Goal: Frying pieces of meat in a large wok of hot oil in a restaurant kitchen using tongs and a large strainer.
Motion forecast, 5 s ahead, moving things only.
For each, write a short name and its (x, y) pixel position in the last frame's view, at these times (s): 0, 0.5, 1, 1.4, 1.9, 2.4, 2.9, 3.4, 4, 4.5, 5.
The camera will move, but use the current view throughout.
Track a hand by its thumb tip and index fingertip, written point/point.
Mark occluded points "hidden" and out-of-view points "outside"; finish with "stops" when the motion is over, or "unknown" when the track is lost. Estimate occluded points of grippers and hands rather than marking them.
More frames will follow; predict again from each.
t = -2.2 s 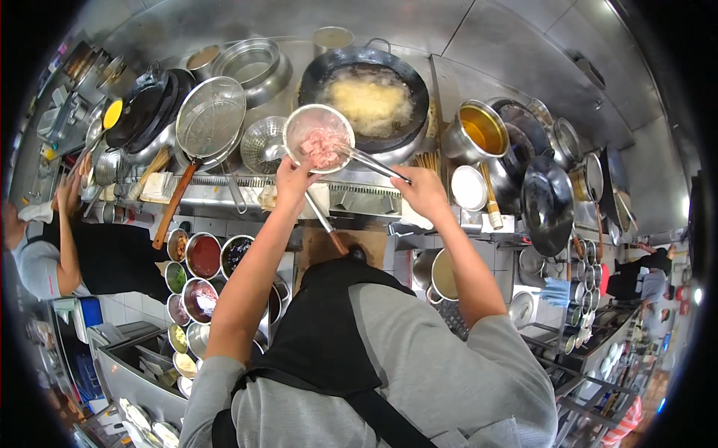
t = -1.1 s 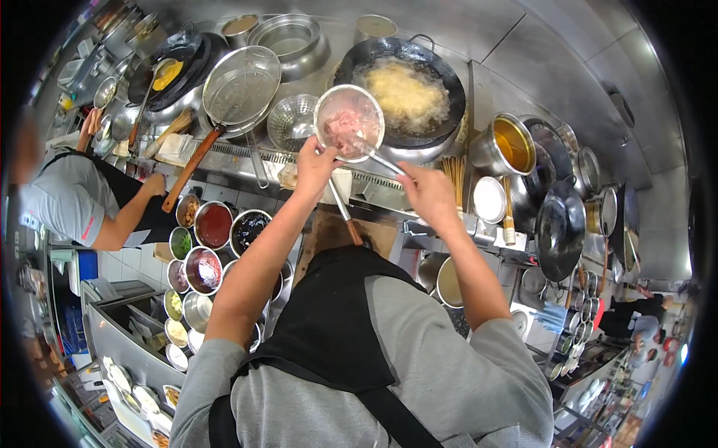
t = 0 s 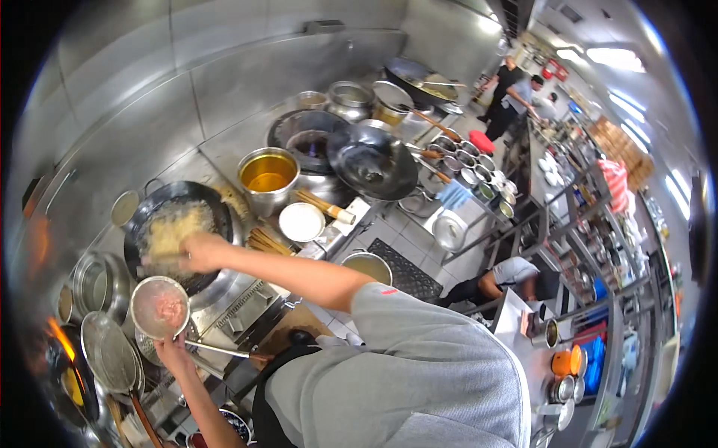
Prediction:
steel bowl of raw meat: (159, 307) (172, 305) (185, 336) (165, 323) (166, 309) (155, 308) (178, 329) (181, 319) (223, 423) outside hidden
metal tongs: (166, 259) (208, 313) (187, 222) (195, 271) (189, 242) (198, 298) (213, 283) (214, 299) (187, 226) (176, 288) (258, 293)
left hand: (168, 330)/(161, 326) (179, 327)/(172, 321) (198, 358)/(193, 352) (181, 344)/(179, 347) (176, 324)/(173, 322) (171, 332)/(166, 331) (190, 344)/(187, 342) (197, 335)/(195, 340) (251, 434)/(240, 431) outside outside
right hand: (185, 266)/(187, 259) (226, 320)/(220, 308) (200, 224)/(205, 217) (220, 267)/(214, 254) (211, 237)/(207, 226) (213, 294)/(207, 281) (231, 288)/(228, 275) (233, 293)/(224, 283) (199, 228)/(198, 220) (193, 283)/(189, 291) (272, 281)/(269, 282)

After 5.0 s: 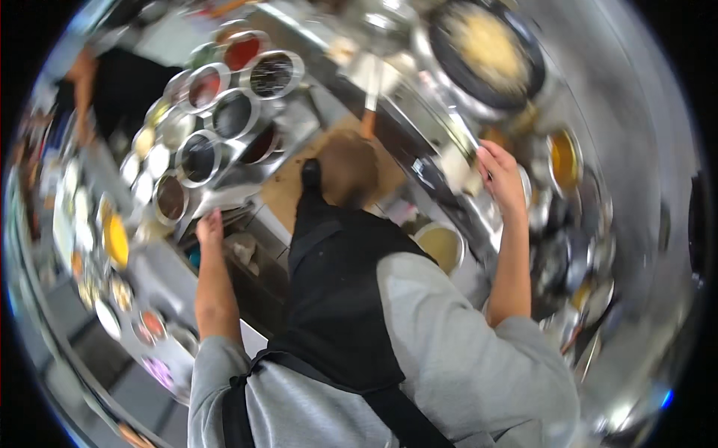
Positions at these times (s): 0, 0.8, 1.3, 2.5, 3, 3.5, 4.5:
metal tongs: (463, 130) (421, 264) hidden hidden hidden hidden hidden
long steel ladle: (372, 78) (372, 78) (372, 78) (372, 78) (372, 78) (392, 50) (416, 32)
perforated steel skimmer: (381, 22) (381, 22) (381, 22) (381, 22) (381, 22) (381, 22) (395, 7)
white towel: (224, 198) (248, 201) (281, 180) hidden hidden hidden hidden
left hand: (208, 210)/(212, 208) (206, 196)/(208, 195) (260, 174)/(262, 182) (275, 92)/(292, 88) (309, 83)/(315, 74) (303, 28)/(312, 11) (338, 72)/(332, 64)
right hand: (480, 149)/(474, 146) (429, 269)/(430, 279) (400, 199)/(392, 209) (434, 180)/(436, 178) (414, 204)/(433, 188) (372, 121)/(377, 119) (420, 115)/(420, 117)

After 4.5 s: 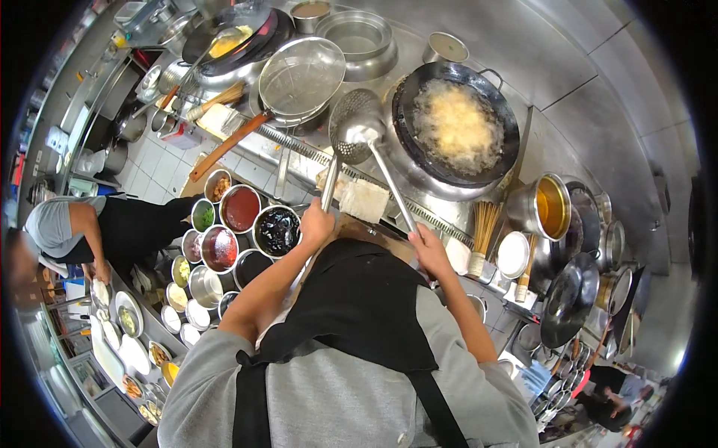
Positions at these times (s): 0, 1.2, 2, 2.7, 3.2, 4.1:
long steel ladle: (389, 181) (477, 172) (508, 182) (469, 175) (486, 165) (469, 163)
large wire strainer with wooden handle: (301, 78) (301, 78) (434, 53) (460, 122) (450, 108) (437, 102)
left hand: (329, 213)/(320, 205) (289, 106)/(290, 93) (342, 132)/(339, 118) (417, 160)/(412, 164) (418, 165)/(414, 169) (421, 179)/(411, 170)
right hand: (412, 237)/(412, 234) (451, 220)/(454, 212) (489, 214)/(487, 217) (456, 181)/(460, 188) (476, 211)/(479, 204) (471, 205)/(471, 210)

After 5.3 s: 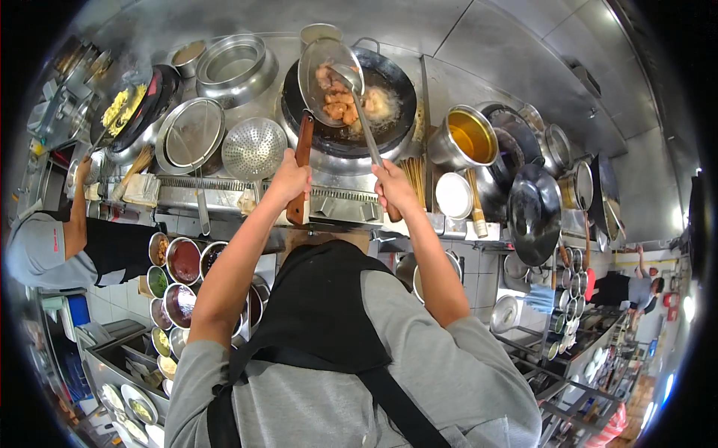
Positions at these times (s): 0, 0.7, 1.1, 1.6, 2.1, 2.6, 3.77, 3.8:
long steel ladle: (366, 129) (386, 129) (376, 128) (383, 116) (361, 121) (369, 121) (312, 168) (315, 165)
large wire strainer with wooden handle: (330, 83) (327, 63) (334, 72) (321, 67) (327, 62) (327, 56) (219, 65) (218, 65)
left hand: (310, 169)/(301, 162) (299, 161)/(291, 149) (318, 150)/(311, 140) (310, 154)/(300, 146) (305, 158)/(298, 146) (295, 158)/(288, 149) (209, 181)/(201, 169) (205, 184)/(197, 173)
right hand: (374, 166)/(374, 172) (387, 169)/(381, 172) (381, 141)/(371, 141) (392, 161)/(391, 167) (372, 165)/(371, 168) (377, 169)/(378, 169) (358, 233)/(361, 218) (355, 234)/(358, 220)

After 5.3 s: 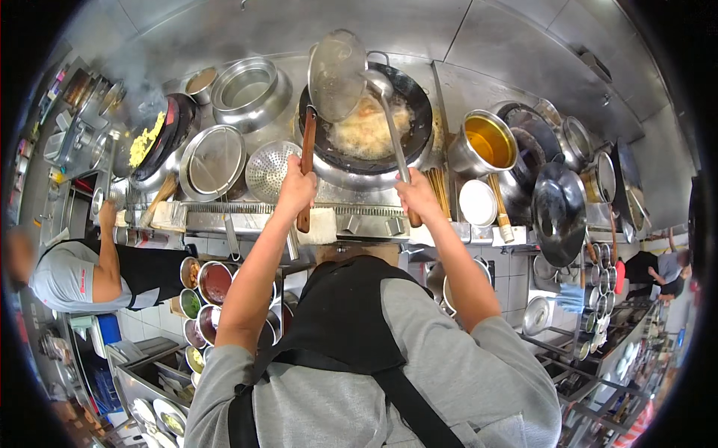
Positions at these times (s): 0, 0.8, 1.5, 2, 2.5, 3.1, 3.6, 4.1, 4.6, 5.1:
long steel ladle: (394, 134) (330, 200) (306, 212) (306, 212) (306, 212) (306, 212) (306, 212) (312, 178) (239, 177) (256, 171)
large wire strainer with wooden handle: (337, 76) (274, 95) (183, 151) (201, 162) (206, 164) (196, 140) (187, 172) (167, 136) (140, 129) (153, 143)
fine mesh sieve with wire handle: (215, 160) (215, 160) (216, 163) (380, 87) (354, 108) (250, 114) (203, 172) (182, 133) (158, 120) (167, 139)
left hand: (313, 176)/(306, 166) (247, 169)/(242, 162) (217, 225)/(218, 223) (223, 232)/(226, 234) (224, 238)/(229, 242) (233, 217)/(236, 218) (236, 230)/(241, 227) (208, 224)/(211, 217) (176, 232)/(178, 220) (176, 238)/(184, 226)
right hand: (397, 185)/(400, 180) (379, 248)/(378, 235) (243, 213)/(238, 226) (418, 188)/(423, 193) (411, 190)/(412, 193) (289, 182)/(291, 187) (344, 246)/(350, 238) (347, 239)/(344, 235) (247, 195)/(252, 195) (293, 200)/(283, 201)

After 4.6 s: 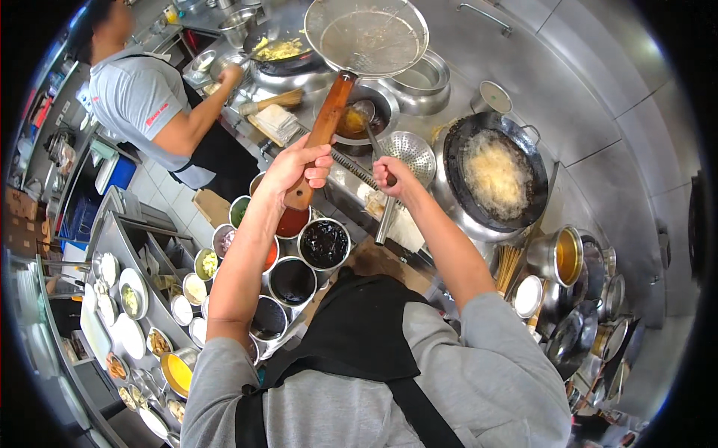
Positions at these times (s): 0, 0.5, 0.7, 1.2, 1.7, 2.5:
long steel ladle: (374, 141) (415, 154) (479, 169) (517, 218) (491, 208) (404, 215)
large wire strainer with wooden handle: (366, 36) (357, 57) (362, 82) (371, 102) (387, 115) (387, 115)
fine mesh sieve with wire handle: (369, 41) (353, 63) (357, 86) (362, 107) hidden hidden
left hand: (327, 149)/(333, 140) (305, 150)/(319, 147) (317, 162)/(324, 162) (326, 196)/(315, 182) (316, 173)/(306, 177) (366, 272)/(362, 261)
right hand: (376, 162)/(382, 166) (439, 203)/(434, 198) (497, 233)/(494, 227) (501, 277)/(504, 271) (474, 257)/(479, 250) (414, 267)/(417, 259)

